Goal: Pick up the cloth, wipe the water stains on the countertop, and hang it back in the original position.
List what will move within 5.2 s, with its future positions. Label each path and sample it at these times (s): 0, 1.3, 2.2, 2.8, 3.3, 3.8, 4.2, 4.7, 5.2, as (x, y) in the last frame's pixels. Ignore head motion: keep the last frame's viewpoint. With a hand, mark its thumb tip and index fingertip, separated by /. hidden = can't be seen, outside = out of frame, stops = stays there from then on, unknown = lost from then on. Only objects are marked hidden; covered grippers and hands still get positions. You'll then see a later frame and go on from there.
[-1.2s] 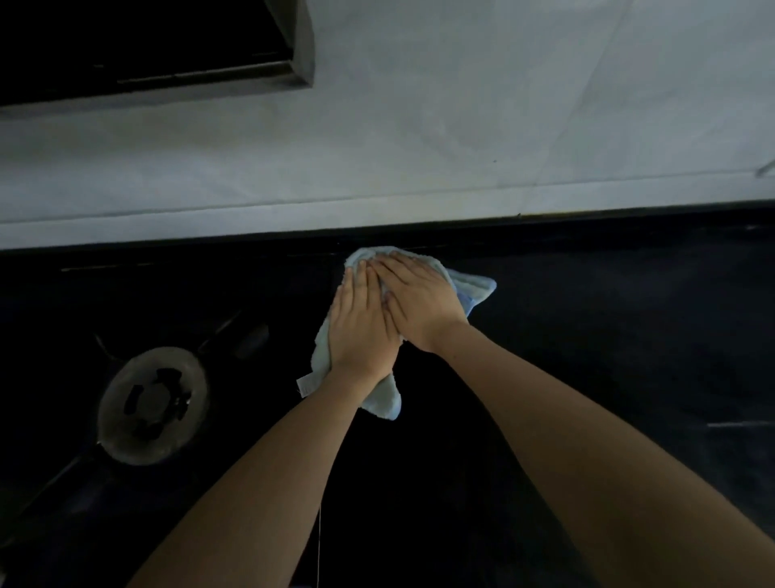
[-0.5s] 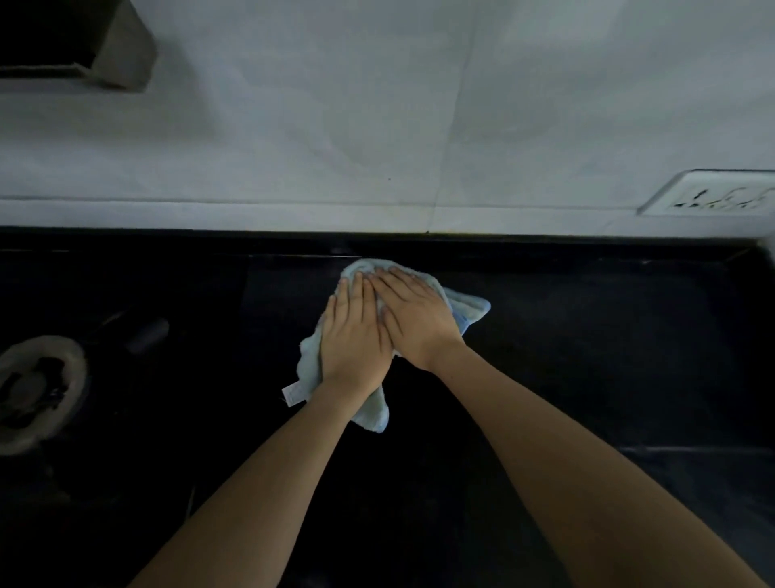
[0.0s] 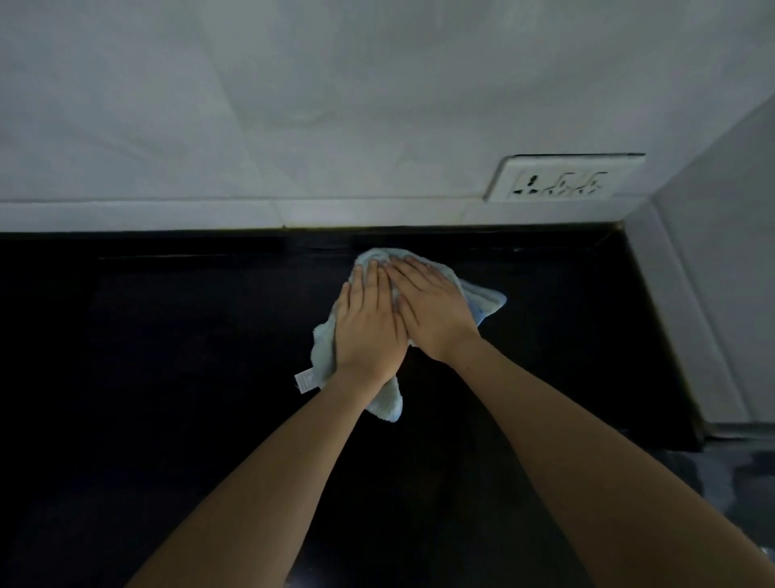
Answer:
light blue cloth: (395, 320) (488, 471) outside outside outside hidden hidden hidden hidden
left hand: (402, 305)/(378, 264) (496, 467)/(495, 413) outside outside outside outside unknown
right hand: (398, 295)/(389, 257) (502, 451)/(508, 403) outside outside outside unknown

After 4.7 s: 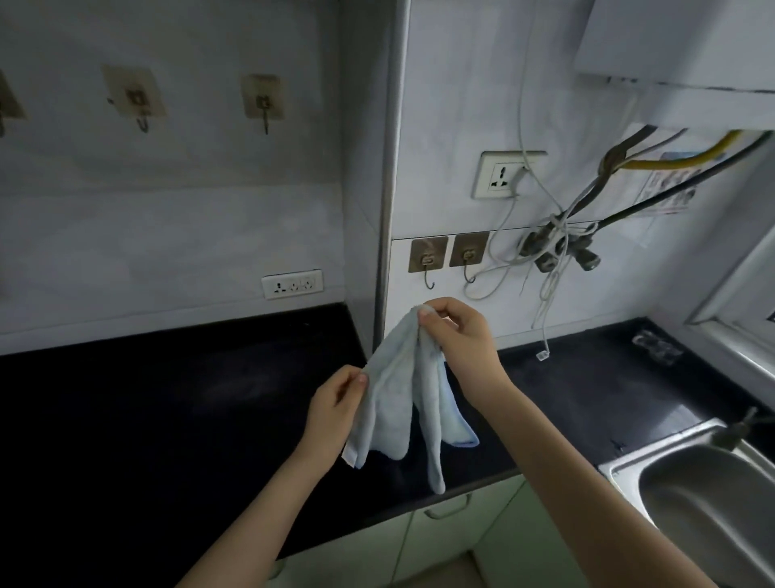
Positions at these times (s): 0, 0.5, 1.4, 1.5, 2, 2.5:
light blue cloth: (407, 394) (429, 337) (432, 328) (432, 332) (431, 344) (447, 344)
left hand: (365, 377)/(371, 394) (435, 279)/(442, 278) (415, 274)/(417, 284) (416, 282)/(419, 294) (420, 293)/(424, 307) (434, 295)/(425, 271)
right hand: (422, 308)/(415, 315) (439, 269)/(431, 275) (440, 277)/(434, 285) (440, 285)/(431, 293) (435, 296)/(424, 301) (447, 282)/(440, 268)

